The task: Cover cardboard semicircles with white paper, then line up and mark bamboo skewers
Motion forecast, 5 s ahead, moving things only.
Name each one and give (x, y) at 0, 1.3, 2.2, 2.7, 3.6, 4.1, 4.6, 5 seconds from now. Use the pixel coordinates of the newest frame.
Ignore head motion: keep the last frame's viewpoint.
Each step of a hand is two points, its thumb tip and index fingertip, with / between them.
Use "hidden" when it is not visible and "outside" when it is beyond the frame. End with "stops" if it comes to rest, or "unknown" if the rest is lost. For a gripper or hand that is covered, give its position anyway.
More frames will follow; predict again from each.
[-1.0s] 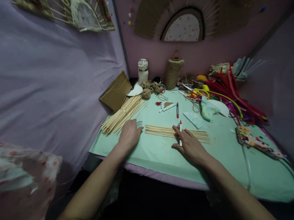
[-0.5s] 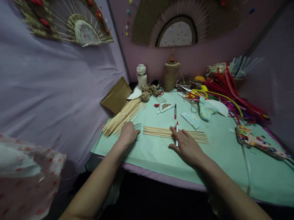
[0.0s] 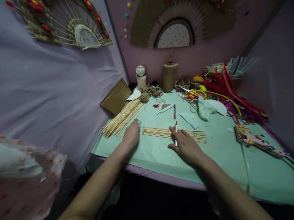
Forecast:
clear plastic protractor: (138, 125) (136, 127) (135, 130) stops
white marker with red tip: (176, 134) (175, 133) (175, 133) (174, 135) (172, 136) (185, 133) (187, 135) (189, 133)
left hand: (138, 127)/(138, 123) (133, 125)/(133, 121) (170, 151)/(157, 129) (170, 152)/(156, 128) (169, 152)/(156, 129) (169, 152)/(156, 128) (168, 151)/(156, 128) (168, 149)/(156, 127)
right hand: (169, 144)/(168, 129) (167, 146)/(168, 126) (168, 146)/(167, 127) (170, 148)/(167, 129) (167, 150)/(164, 131) (178, 141)/(176, 128) (180, 144)/(179, 126) (181, 145)/(181, 125)

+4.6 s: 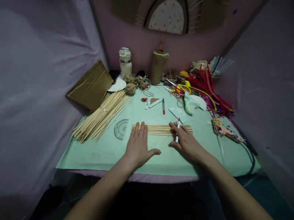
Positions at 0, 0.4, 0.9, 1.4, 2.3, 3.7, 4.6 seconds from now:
clear plastic protractor: (121, 129) (121, 129) (121, 129) (121, 129) (121, 129) (122, 126) (127, 124)
left hand: (161, 150)/(146, 125) (159, 148)/(146, 125) (159, 148)/(147, 124) (158, 148)/(148, 124) (168, 141)/(162, 122) (122, 127)/(115, 121) (124, 128)/(118, 127)

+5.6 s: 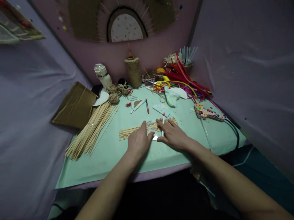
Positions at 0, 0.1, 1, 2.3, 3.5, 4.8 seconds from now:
white marker with red tip: (163, 125) (163, 125) (163, 124) (163, 124) (174, 123) (166, 127)
left hand: (152, 132)/(145, 122) (153, 131)/(150, 123) (154, 133)/(155, 127) stops
right hand: (157, 138)/(155, 122) (157, 139)/(155, 121) (157, 139)/(155, 122) (157, 139)/(155, 122) (167, 122)/(162, 118) (161, 125)/(158, 127)

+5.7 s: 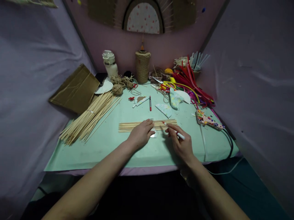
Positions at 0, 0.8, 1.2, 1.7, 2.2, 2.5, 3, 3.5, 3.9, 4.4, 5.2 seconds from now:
clear plastic protractor: (153, 131) (153, 131) (153, 131) (152, 132) (152, 131) (152, 132) (153, 131) (130, 109) (128, 106) stops
white marker with red tip: (175, 131) (171, 128) (170, 133) (168, 134) (171, 134) (170, 126) (161, 124) (162, 123) (171, 116) (156, 93) (152, 93)
left hand: (154, 131)/(156, 125) (154, 131)/(155, 125) (154, 131)/(156, 125) (153, 131)/(156, 125) (154, 131)/(155, 125) (154, 131)/(156, 125) (153, 130)/(154, 125) (132, 107)/(132, 105) (138, 121)/(139, 120) (134, 123)/(135, 125) (135, 126)/(135, 128)
right hand: (170, 130)/(166, 125) (165, 125)/(160, 120) (168, 131)/(162, 132) (165, 132)/(160, 131) (169, 131)/(163, 132) (166, 129)/(161, 121) (161, 127)/(155, 121) (160, 127)/(155, 122) (170, 122)/(164, 113) (157, 99)/(153, 94) (164, 98)/(158, 90)

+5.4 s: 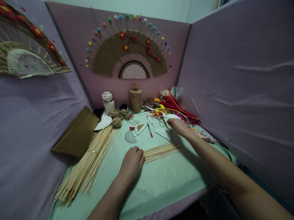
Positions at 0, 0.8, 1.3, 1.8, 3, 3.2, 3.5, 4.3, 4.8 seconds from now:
white marker with red tip: (151, 121) (151, 118) (147, 132) (146, 137) (149, 116) stops
red and grey pen: (150, 130) (150, 130) (150, 130) (150, 130) (148, 128) (147, 122) (149, 121) (149, 116) (149, 116)
left hand: (143, 156)/(144, 158) (135, 134)/(134, 135) (136, 134)/(137, 135) (137, 137)/(138, 138) (134, 137)/(135, 136) (130, 134)/(130, 134) (134, 131)/(133, 131) (146, 148)/(147, 147) (149, 148)/(148, 151)
right hand: (169, 123)/(168, 125) (153, 121)/(154, 120) (154, 132)/(154, 134) (152, 136)/(152, 137) (149, 130)/(151, 129) (150, 125)/(151, 124) (155, 123)/(154, 121) (148, 115)/(149, 113) (170, 129)/(168, 129)

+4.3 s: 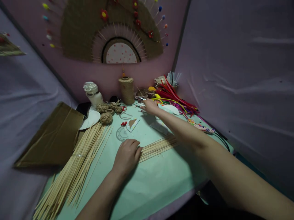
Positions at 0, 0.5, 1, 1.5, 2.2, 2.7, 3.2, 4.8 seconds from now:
yellow-handled snips: (149, 100) (149, 100) (149, 100) (149, 100) (149, 100) (149, 101) (162, 80) (156, 102)
right hand: (141, 108)/(143, 105) (166, 123)/(164, 123) (154, 113)/(154, 114) (170, 94)/(172, 92) (156, 103)/(157, 102) (154, 105)/(155, 104) (168, 86)/(168, 85) (154, 104)/(156, 102)

